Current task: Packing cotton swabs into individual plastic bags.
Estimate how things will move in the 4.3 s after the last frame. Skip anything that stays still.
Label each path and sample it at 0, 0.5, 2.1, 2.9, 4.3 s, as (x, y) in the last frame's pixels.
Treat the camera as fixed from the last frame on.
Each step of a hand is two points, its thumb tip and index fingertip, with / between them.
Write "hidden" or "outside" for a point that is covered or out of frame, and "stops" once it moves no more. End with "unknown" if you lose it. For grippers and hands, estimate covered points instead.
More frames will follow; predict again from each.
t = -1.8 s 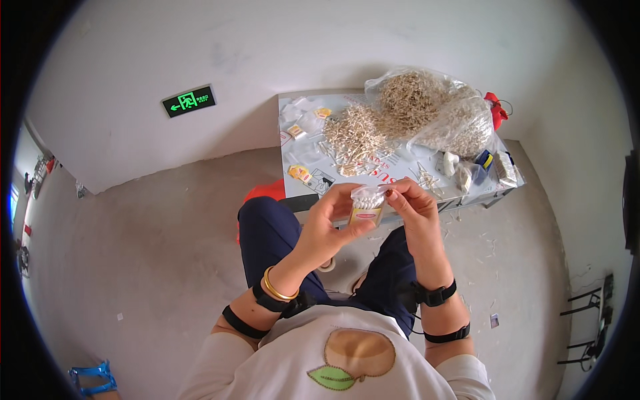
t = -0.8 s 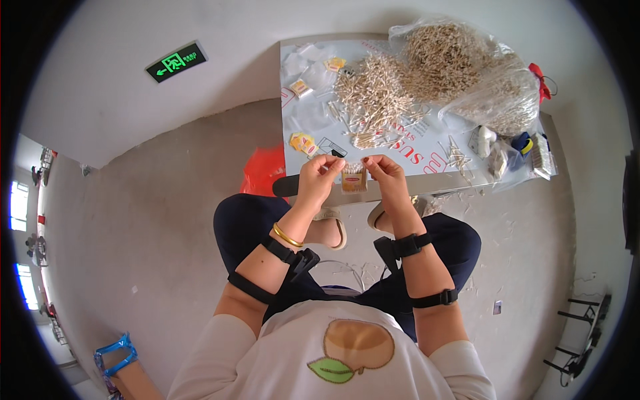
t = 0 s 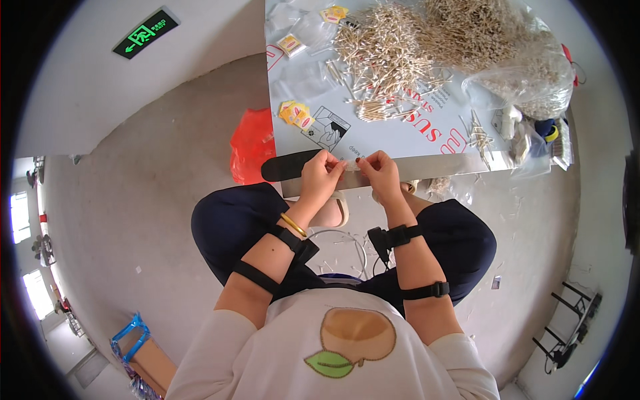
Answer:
left hand: (346, 162)/(337, 167) (352, 173)/(333, 165) (426, 279)/(434, 272) (347, 157)/(344, 156) (351, 162)/(339, 164)

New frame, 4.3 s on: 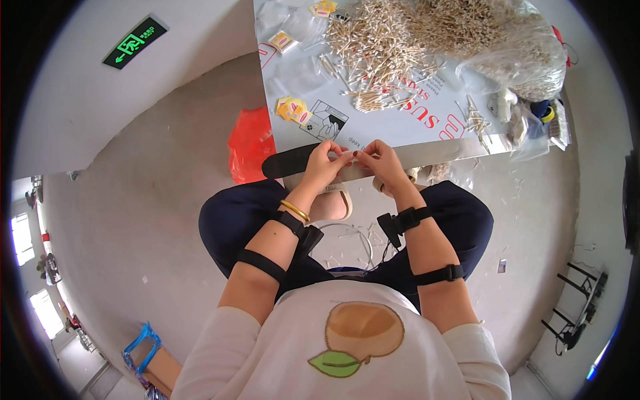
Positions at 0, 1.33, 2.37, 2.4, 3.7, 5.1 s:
small labeled plastic bag of cotton swabs: (352, 161) (355, 158) (379, 279) (380, 279) (377, 216) (381, 246)
left hand: (351, 154)/(340, 157) (347, 154)/(341, 149) (380, 295)/(373, 256) (380, 295)/(372, 258) (355, 256)/(336, 204) (358, 284)/(348, 269)
right hand: (355, 152)/(362, 154) (368, 154)/(371, 145) (423, 300)/(439, 287) (426, 300)/(441, 287) (426, 201)/(420, 191) (396, 196)/(377, 192)

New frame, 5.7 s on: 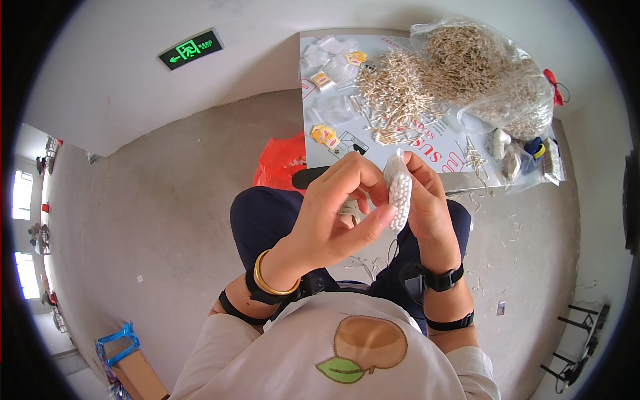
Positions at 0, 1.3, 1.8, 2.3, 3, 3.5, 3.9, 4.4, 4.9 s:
small labeled plastic bag of cotton swabs: (398, 192) (337, 177) (344, 194) (349, 213) (328, 245) (334, 266) (348, 262) (375, 262) (381, 262)
left hand: (384, 204)/(380, 196) (336, 187)/(324, 175) (338, 204)/(322, 188) (340, 226)/(326, 205) (329, 256)/(319, 224) (340, 271)/(335, 244) (350, 281)/(341, 239) (373, 280)/(364, 241) (380, 272)/(373, 242)
right hand: (403, 168)/(391, 166) (365, 178)/(366, 172) (370, 186)/(369, 181) (377, 205)/(378, 195) (378, 259)/(374, 234) (383, 260)/(384, 247) (402, 258)/(406, 248) (428, 268)/(432, 256) (426, 262)/(439, 248)

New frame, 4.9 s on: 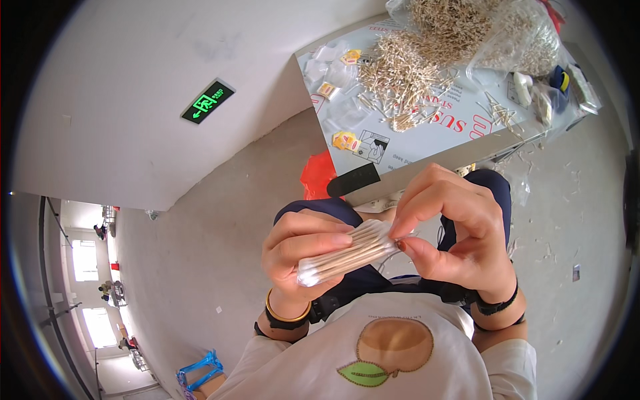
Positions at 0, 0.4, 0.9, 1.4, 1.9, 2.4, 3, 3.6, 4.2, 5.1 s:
small labeled plastic bag of cotton swabs: (346, 254) (340, 259) (338, 257) (342, 259) (371, 196) (392, 173) (382, 223) (396, 227) (409, 227) (414, 228)
left hand: (359, 264)/(339, 236) (361, 265)/(337, 241) (348, 276)/(332, 235) (347, 278)/(336, 239) (358, 211)/(322, 162) (376, 206)/(372, 201) (387, 224)/(370, 168) (387, 228)/(382, 208) (391, 224)/(391, 209) (403, 225)/(400, 213)
right hand: (398, 248)/(404, 231) (397, 255)/(401, 238) (400, 250)/(402, 241) (409, 257)/(404, 244) (403, 226)/(402, 217) (386, 211)/(399, 205) (411, 206)/(417, 198) (432, 218)/(426, 202) (434, 211)/(422, 200) (438, 202)/(421, 199)

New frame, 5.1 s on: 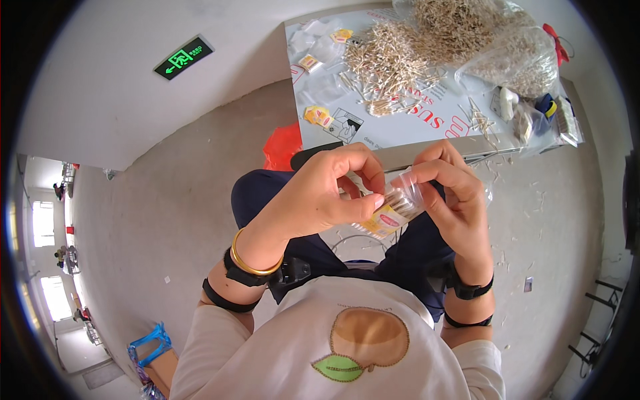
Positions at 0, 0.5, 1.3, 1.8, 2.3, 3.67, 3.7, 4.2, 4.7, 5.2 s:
small labeled plastic bag of cotton swabs: (390, 210) (372, 197) (372, 182) (387, 216) (401, 245) (418, 245) (419, 245) (426, 237) (415, 219) (387, 201)
wooden cotton swab: hidden hidden hidden (416, 198) (433, 221) (446, 226) (447, 226) (458, 221) (477, 187) hidden
wooden cotton swab: hidden hidden hidden hidden hidden hidden hidden hidden (424, 195) (392, 172)
left hand: (380, 205)/(378, 192) (364, 190)/(357, 179) (367, 179)/(360, 172) (373, 214)/(361, 202) (382, 250)/(378, 241) (390, 247)/(398, 249) (390, 247)/(397, 249) (396, 243)/(403, 243) (395, 215)/(390, 202) (366, 192)/(356, 182)
right hand: (418, 188)/(403, 181) (394, 185)/(385, 170) (403, 172)/(401, 165) (415, 207)/(409, 193) (443, 224)/(449, 209) (470, 216)/(464, 209) (470, 218)/(463, 210) (465, 224)/(468, 209) (487, 188)/(488, 174) (509, 152)/(506, 152)

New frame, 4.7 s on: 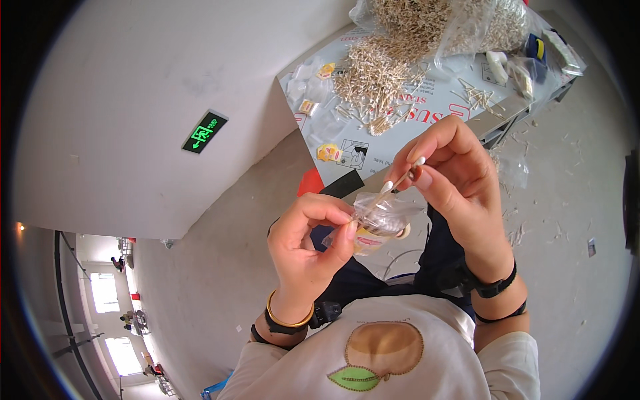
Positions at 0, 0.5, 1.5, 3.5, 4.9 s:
small labeled plastic bag of cotton swabs: (374, 225) (360, 215) (340, 210) (303, 207) (318, 276)
wooden cotton swab: (376, 201) (359, 188) hidden (330, 169) hidden
left hand: (354, 226)/(341, 216) (337, 213)/(327, 207) (329, 208)/(322, 204) (294, 207)/(289, 205) (299, 261)/(302, 254)
right hand: (413, 174)/(414, 159) (510, 115)/(507, 117) (351, 216)/(327, 169) (346, 146)/(340, 145) (340, 244)/(341, 234)

